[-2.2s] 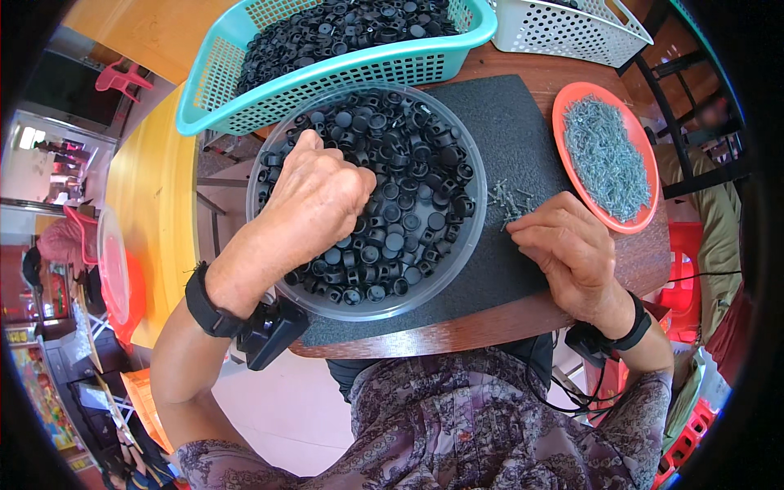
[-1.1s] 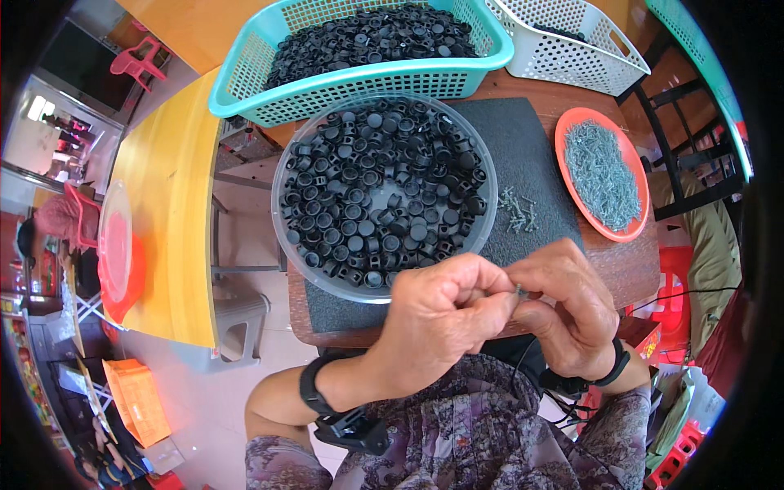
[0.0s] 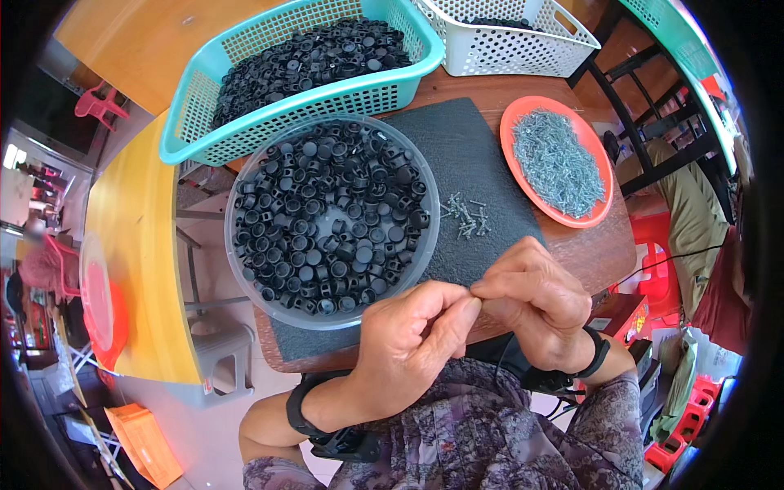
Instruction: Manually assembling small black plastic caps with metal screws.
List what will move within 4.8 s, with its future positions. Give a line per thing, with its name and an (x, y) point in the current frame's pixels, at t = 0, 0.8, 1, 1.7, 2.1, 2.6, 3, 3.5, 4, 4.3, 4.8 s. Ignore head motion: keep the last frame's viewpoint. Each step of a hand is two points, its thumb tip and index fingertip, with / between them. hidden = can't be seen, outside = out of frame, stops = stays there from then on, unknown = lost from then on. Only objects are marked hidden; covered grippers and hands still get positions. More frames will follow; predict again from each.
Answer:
small black plastic cap: hidden hidden (371, 212) (415, 325) (428, 325) (433, 327) (442, 326) (448, 326) (438, 343) (432, 343) (431, 316)
small metal screw: hidden (478, 256) (472, 254) (442, 326) (447, 327) (452, 328) (456, 329) (458, 330) (450, 344) (444, 344) (443, 316)
black plastic cap housing: hidden hidden hidden hidden hidden hidden hidden hidden hidden (405, 205) (445, 295)
left hand: (469, 307)/(470, 308) (378, 217)/(380, 201) (374, 228)/(369, 212) (409, 336)/(411, 306) (419, 336)/(424, 308) (426, 336)/(428, 314) (433, 334)/(438, 313) (441, 334)/(444, 313) (431, 352)/(436, 328) (426, 353)/(429, 328) (424, 333)/(429, 305)
right hand: (486, 301)/(484, 286) (488, 258)/(490, 245) (485, 255)/(487, 248) (452, 325)/(459, 317) (485, 354)/(475, 331) (462, 344)/(465, 325) (458, 339)/(463, 316) (459, 335)/(459, 304) (429, 222)/(426, 219) (428, 217)/(420, 206) (458, 295)/(447, 281)

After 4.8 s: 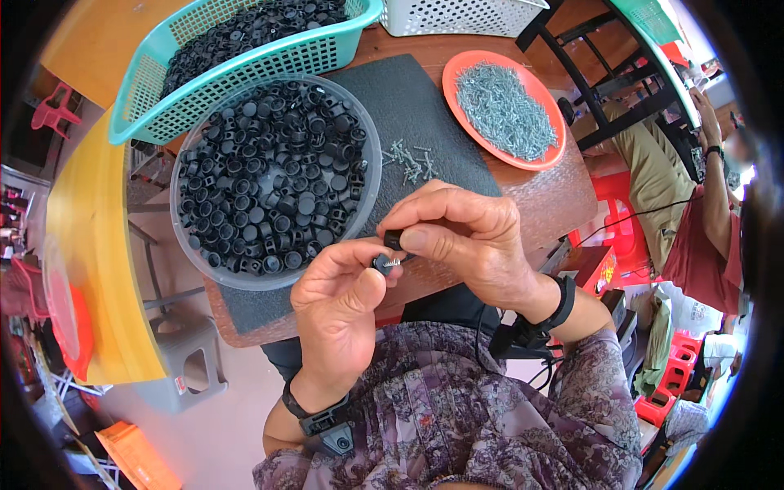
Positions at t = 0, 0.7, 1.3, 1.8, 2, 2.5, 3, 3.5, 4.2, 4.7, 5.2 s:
small black plastic cap: (381, 263) (402, 270) (404, 269) (404, 268) (407, 267) (410, 273) (410, 277) (411, 283) (415, 282) hidden hidden
small metal screw: (394, 262) (416, 270) (413, 266) hidden hidden hidden hidden hidden hidden hidden hidden
black plastic cap housing: (393, 239) (429, 249) (422, 256) (419, 258) (419, 259) (416, 265) (414, 267) (414, 274) (418, 277) (428, 263) hidden
left hand: (375, 280)/(378, 253) (402, 289)/(394, 258) (411, 282)/(391, 252) (414, 277)/(395, 252) (417, 278)/(397, 254) (426, 287)/(402, 253) (421, 285)/(403, 256) (422, 288)/(407, 258) (437, 293)/(399, 277) (432, 275)/(414, 255) (334, 219)/(328, 193)
right hand: (408, 238)/(393, 223) (440, 251)/(424, 229) (434, 256)/(420, 234) (431, 258)/(420, 234) (429, 257)/(420, 236) (429, 261)/(421, 247) (427, 267)/(421, 255) (425, 272)/(421, 262) (427, 277)/(428, 272) (435, 280)/(428, 255) outside

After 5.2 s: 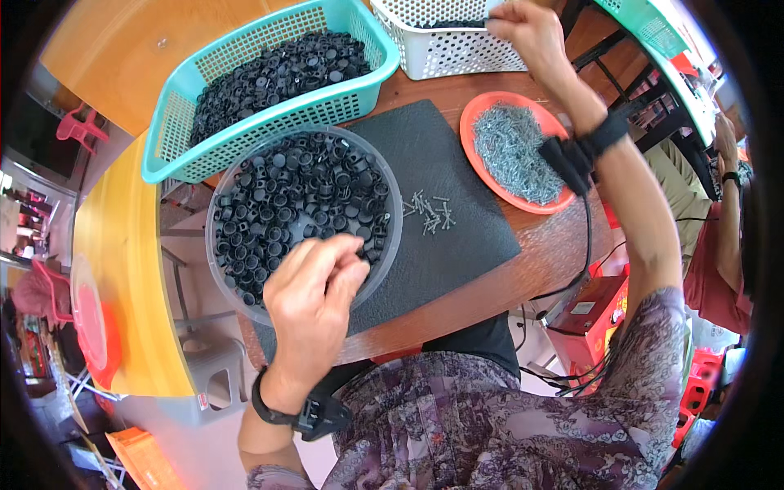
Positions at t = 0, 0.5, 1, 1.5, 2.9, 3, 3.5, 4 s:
small black plastic cap: hidden hidden (361, 227) (386, 310) (419, 329) (419, 329) (419, 330) (412, 294)
left hand: (355, 267)/(349, 245) (373, 232)/(376, 211) (360, 232)/(365, 218) (379, 315)/(382, 292) (417, 337)/(420, 321) (418, 336)/(423, 322) (417, 339)/(422, 323) (415, 303)/(408, 285)
right hand: (488, 29)/(485, 21) (462, 60)/(460, 42) (442, 205)/(437, 195) (382, 211)/(380, 203) (385, 228)/(382, 224) (383, 231)/(382, 225) (398, 212)/(398, 211) (454, 297)/(452, 293)

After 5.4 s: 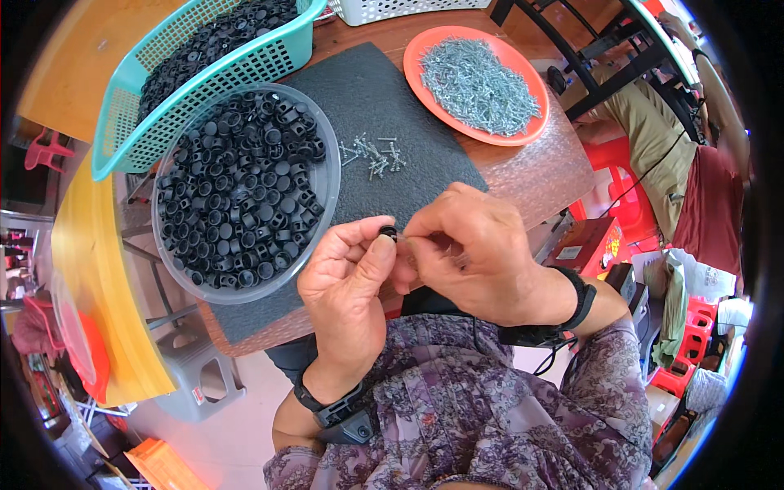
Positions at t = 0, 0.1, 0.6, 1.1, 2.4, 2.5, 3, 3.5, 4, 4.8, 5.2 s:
small black plastic cap: (387, 233) (391, 233) (392, 239) (391, 243) (378, 269) (380, 270) (368, 264) (379, 257) (371, 255) (383, 245) (390, 247)
small metal screw: (401, 238) (401, 240) (401, 241) (402, 242) (392, 270) (393, 270) (382, 263) (392, 255) (385, 254) (397, 240) (398, 241)
black plastic cap housing: hidden hidden hidden hidden hidden hidden (376, 223) (398, 247) (397, 244) (412, 226) (406, 233)
left hand: (380, 240)/(383, 222) (381, 237)/(388, 223) (380, 240)/(390, 224) (393, 252)/(387, 227) (379, 278)/(379, 255) (380, 278)/(380, 255) (368, 275)/(368, 251) (378, 268)/(373, 239) (365, 268)/(365, 236) (384, 258)/(370, 232) (392, 261)/(377, 238)
right hand: (419, 243)/(427, 237) (417, 244)/(426, 239) (418, 246)/(423, 238) (420, 245)/(426, 235) (311, 177)/(310, 165) (311, 177)/(309, 165) (389, 217)/(384, 198) (408, 257)/(404, 233) (409, 262)/(405, 230) (424, 233)/(406, 207) (419, 244)/(405, 213)

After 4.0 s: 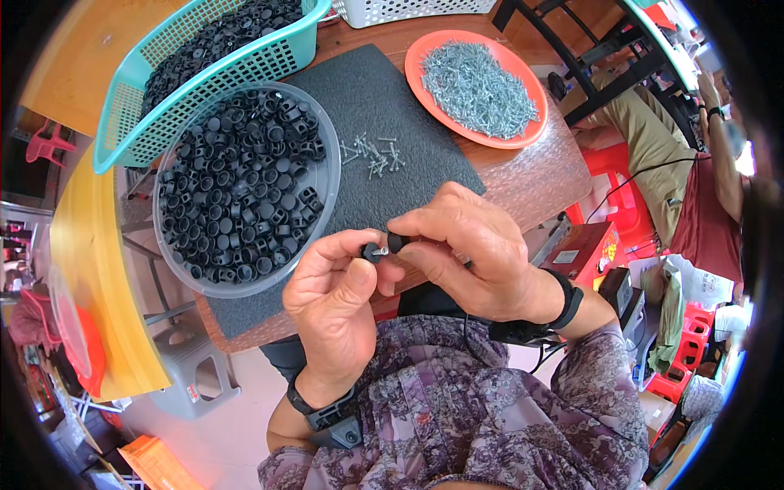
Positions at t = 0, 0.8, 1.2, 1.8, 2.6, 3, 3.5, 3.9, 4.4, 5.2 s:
small black plastic cap: (370, 252) (381, 243) (388, 245) (387, 243) (389, 243) (391, 245) (394, 251) stops
small metal screw: (383, 251) (395, 238) (397, 240) hidden hidden hidden hidden hidden hidden hidden
black plastic cap housing: (396, 241) (411, 225) (405, 231) (403, 235) (401, 235) (401, 239) (397, 242) (399, 243) (396, 245) (396, 238)
left hand: (363, 264)/(364, 233) (382, 255)/(369, 229) (390, 259)/(375, 236) (393, 254)/(377, 237) (399, 253)/(380, 239) (401, 256)/(383, 238) (407, 260)/(383, 231) (407, 263)/(385, 237) (404, 263)/(381, 232) (403, 253)/(379, 222)
right hand: (407, 260)/(403, 228) (422, 232)/(405, 206) (417, 243)/(404, 212) (413, 247)/(401, 215) (416, 231)/(401, 213) (414, 237)/(401, 217) (415, 237)/(406, 221) (416, 240)/(406, 225) (412, 246)/(405, 231) (412, 227)/(404, 225)

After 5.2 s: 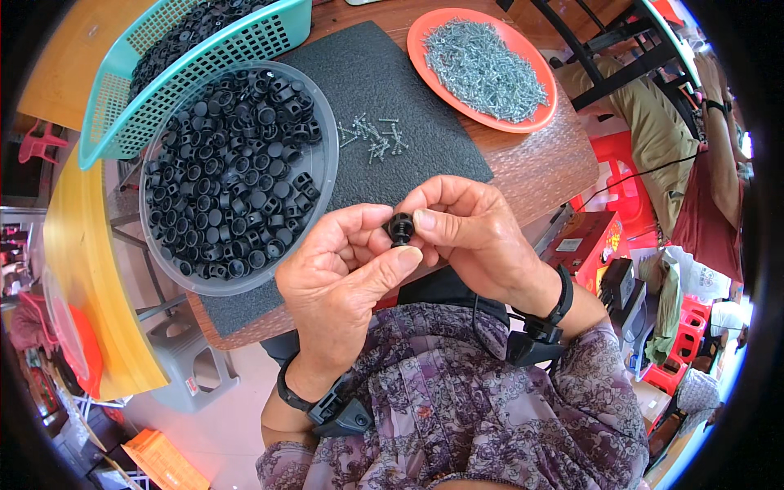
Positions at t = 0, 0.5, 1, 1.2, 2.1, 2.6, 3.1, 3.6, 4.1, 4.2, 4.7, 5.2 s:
black plastic cap housing: (399, 227) (397, 232) (398, 234) (400, 237) (399, 242) (402, 245) (422, 238) hidden hidden hidden hidden hidden
left hand: (407, 244)/(381, 209) (406, 247)/(385, 214) (409, 250)/(391, 217) (409, 252)/(391, 222) (414, 259)/(394, 230) (421, 259)/(388, 236) (433, 246)/(408, 230) (277, 253)/(254, 229) (241, 197)/(231, 165) (250, 181)/(242, 146) (278, 144)/(263, 128) (276, 150)/(262, 140)
right hand: (417, 215)/(408, 212) (415, 227)/(406, 215) (417, 229)/(411, 219) (416, 229)/(410, 218) (412, 237)/(411, 227) (414, 239)/(414, 232) (432, 242)/(423, 223) outside outside outside (396, 74)/(395, 66) (380, 97)/(376, 89)

